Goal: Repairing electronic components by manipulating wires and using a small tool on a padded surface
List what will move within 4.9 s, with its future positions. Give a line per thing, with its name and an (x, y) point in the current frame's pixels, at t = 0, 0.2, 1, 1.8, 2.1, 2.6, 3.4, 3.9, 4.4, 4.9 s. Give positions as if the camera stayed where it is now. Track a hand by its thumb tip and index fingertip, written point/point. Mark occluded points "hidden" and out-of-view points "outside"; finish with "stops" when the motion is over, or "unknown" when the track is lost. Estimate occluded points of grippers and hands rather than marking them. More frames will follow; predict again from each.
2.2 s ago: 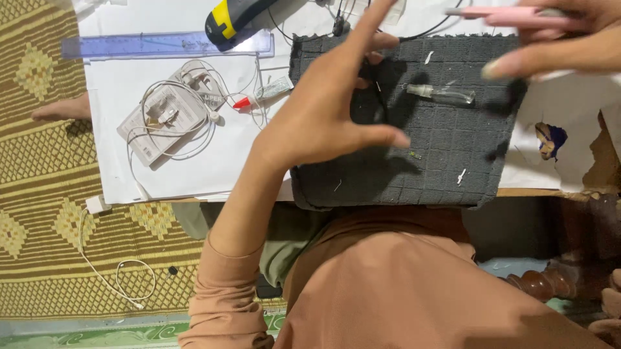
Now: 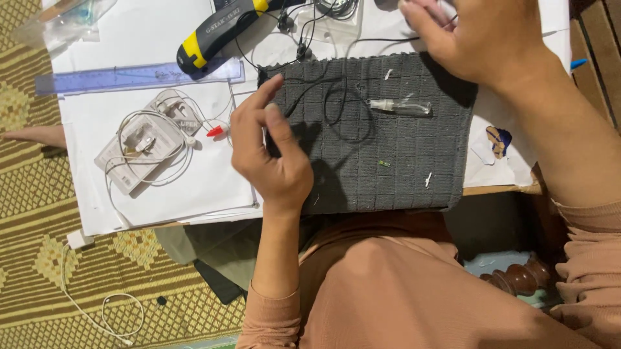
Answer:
pink cleaning brush pen: hidden (392, 28) (362, 35) stops
small clear spray bottle: (402, 107) (402, 107) (392, 70) (377, 55) (376, 62) (394, 32) (408, 34) (401, 26) (407, 25) (407, 24)
black wired earphones: (325, 80) (321, 77) (321, 96) (320, 42) (319, 47) (344, 43) (358, 58) stops
left hand: (275, 108)/(291, 113) (266, 110)/(280, 131) (306, 96)/(310, 91) (365, 56)/(363, 52) (359, 61)/(358, 49) (363, 66)/(371, 9) (365, 69)/(387, 30) (368, 65)/(389, 32) (370, 68)/(393, 35) (371, 68)/(394, 37)

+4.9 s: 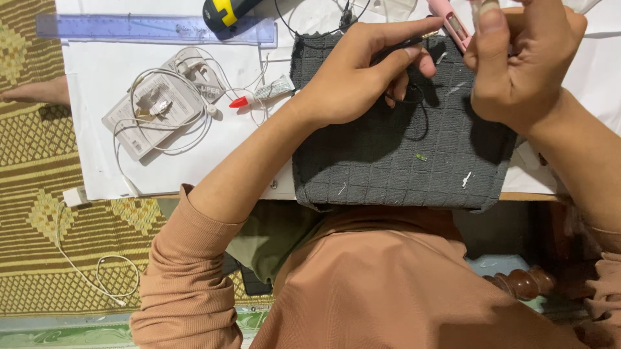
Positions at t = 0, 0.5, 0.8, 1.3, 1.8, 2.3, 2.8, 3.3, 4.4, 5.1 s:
pink cleaning brush pen: (452, 21) (452, 21) (452, 21) (458, 5) (490, 16) (480, 18) (486, 1) outside outside outside
small clear spray bottle: (487, 6) (472, 46) (466, 64) (451, 97) stops
black wired earphones: (406, 44) (404, 40) (398, 26) (407, 37) (408, 14) (403, 8) (406, 8) (399, 12) stops
left hand: (415, 56)/(445, 24) (413, 52)/(441, 17) (409, 34)/(440, 16) (395, 40)/(389, 72) (401, 26)/(402, 49) (397, 23)/(415, 30) (398, 28)/(412, 41) (395, 30)/(416, 26) (397, 32)/(412, 39) (393, 33)/(411, 39)
right hand: (491, 9)/outside outside/(492, 26) (443, 69)/(454, 48) (443, 9)/(455, 5) (445, 13)/(441, 17) (439, 17)/(444, 20) (447, 19)/(443, 1) (432, 14)/outside (436, 13)/(421, 1) (434, 18)/(421, 12)

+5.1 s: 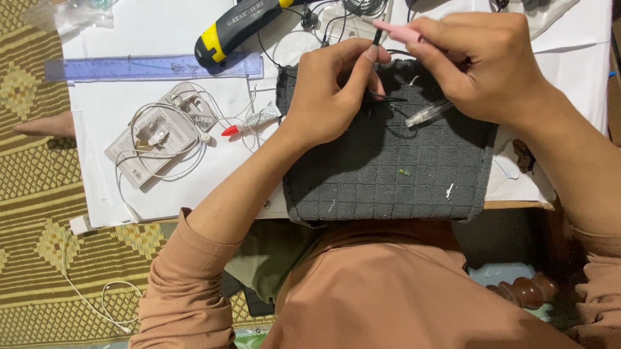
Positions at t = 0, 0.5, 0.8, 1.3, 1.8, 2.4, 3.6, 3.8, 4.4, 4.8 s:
pink cleaning brush pen: (406, 34) (402, 38) (398, 45) (407, 32) (411, 28) (429, 14) (412, 43) (413, 35) (413, 38) (417, 28)
left hand: (371, 57)/(388, 61) (371, 57)/(386, 61) (372, 57)/(388, 60) (378, 57)/(391, 63) (379, 57)/(389, 53) (372, 53)/(376, 50) (371, 55)/(374, 49) (372, 55)/(375, 50) (371, 56)/(374, 51) (371, 54)/(375, 58)
right hand: (410, 42)/(397, 36) (409, 44)/(393, 34) (408, 52)/(398, 38) (414, 38)/(400, 28) (412, 33)/(398, 20) (425, 14)/(418, 1) (410, 46)/(402, 37) (411, 38)/(401, 27) (412, 40)/(405, 37) (415, 33)/(405, 20)

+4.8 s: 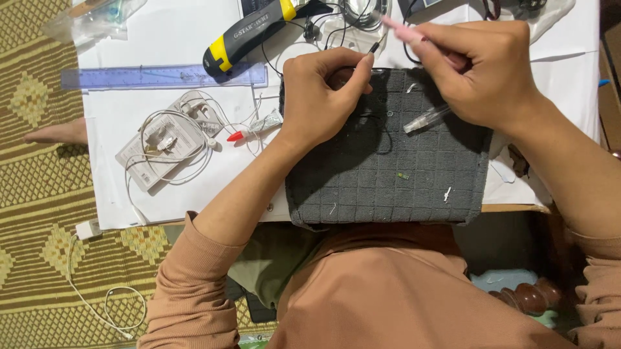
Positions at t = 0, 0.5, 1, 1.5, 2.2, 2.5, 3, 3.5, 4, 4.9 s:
pink cleaning brush pen: (413, 37) (398, 55) (394, 62) (398, 49) (397, 53) (438, 17) (460, 40) (479, 33) (461, 42) (462, 29)
black wired earphones: (374, 48) (373, 64) (372, 40) (371, 42) (369, 44) (378, 41) (398, 68) (402, 59) (402, 73) (390, 53)
left hand: (369, 62)/(372, 66) (366, 57)/(373, 59) (362, 54)/(372, 51) (362, 55)/(373, 51) (361, 50)/(373, 52) (368, 56)/(377, 45) (386, 79)/(389, 78) (373, 63)/(368, 52) (385, 80)/(388, 52) (386, 75)/(382, 81)
right hand: (411, 42)/(402, 29) (405, 65)/(395, 44) (398, 74)/(389, 53) (402, 59)/(393, 39) (400, 64)/(393, 45) (440, 22)/(419, 19) (412, 57)/(448, 55) (434, 37)/(462, 42) (419, 55)/(442, 60) (470, 34)/(452, 67)

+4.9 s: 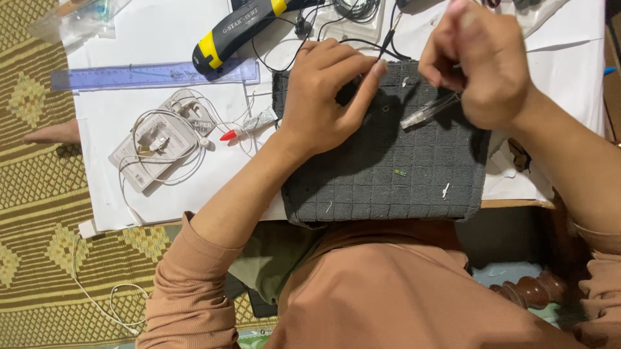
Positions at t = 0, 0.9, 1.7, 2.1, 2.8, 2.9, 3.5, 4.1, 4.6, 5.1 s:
pink cleaning brush pen: (460, 17) (419, 55) (401, 43) (405, 32) (409, 39) (409, 40) (402, 43) (405, 55) stops
black wired earphones: (385, 45) (374, 51) (374, 50) (378, 51) stops
left hand: (382, 68)/(378, 74) (375, 72)/(381, 69) (375, 70)/(378, 72) (378, 76)/(382, 80) (377, 78)/(384, 81) (377, 79)/(384, 82) (377, 78)/(382, 82) (374, 74)/(373, 88) (377, 72)/(371, 90) (378, 72)/(380, 77)
right hand: (468, 22)/(450, 58) (394, 57)/(401, 53) (410, 46)/(401, 59) (408, 34)/(395, 43) (421, 31)/(396, 56) (418, 32)/(398, 63) (410, 46)/(396, 54) (398, 56)/(388, 53) (398, 58)/(390, 56) (396, 61)/(387, 59)

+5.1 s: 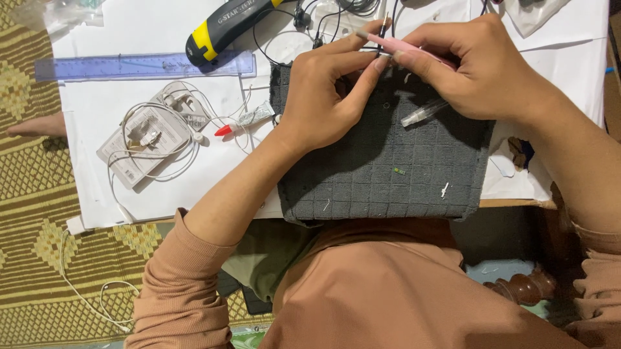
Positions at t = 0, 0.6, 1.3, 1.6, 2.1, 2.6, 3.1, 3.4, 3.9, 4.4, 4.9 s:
pink cleaning brush pen: (406, 49) (406, 45) (420, 9) (398, 42) (421, 1) (400, 27) (447, 9) (472, 24) (480, 23) (451, 5) (397, 41)
black wired earphones: (379, 48) (377, 45) (386, 41) (378, 44) (384, 40) (379, 40) (382, 49) (399, 65) (400, 58) (388, 40) (380, 39)
left hand: (380, 66)/(382, 71) (378, 67)/(379, 70) (386, 71)/(388, 72) (378, 68)/(383, 71) (382, 72)/(384, 78) (377, 70)/(382, 68) (385, 79)/(388, 80) (390, 92)/(399, 92) (382, 72)/(385, 69) (375, 53)/(377, 58) (369, 50)/(377, 54)
right hand: (398, 55)/(389, 53) (401, 50)/(389, 49) (418, 14)/(413, 40) (406, 48)/(396, 57) (424, 5)/(417, 27) (407, 33)/(403, 42) (431, 19)/(418, 32) (416, 47)/(454, 37) (414, 44)/(437, 48) (457, 21)/(424, 23) (405, 52)/(403, 77)

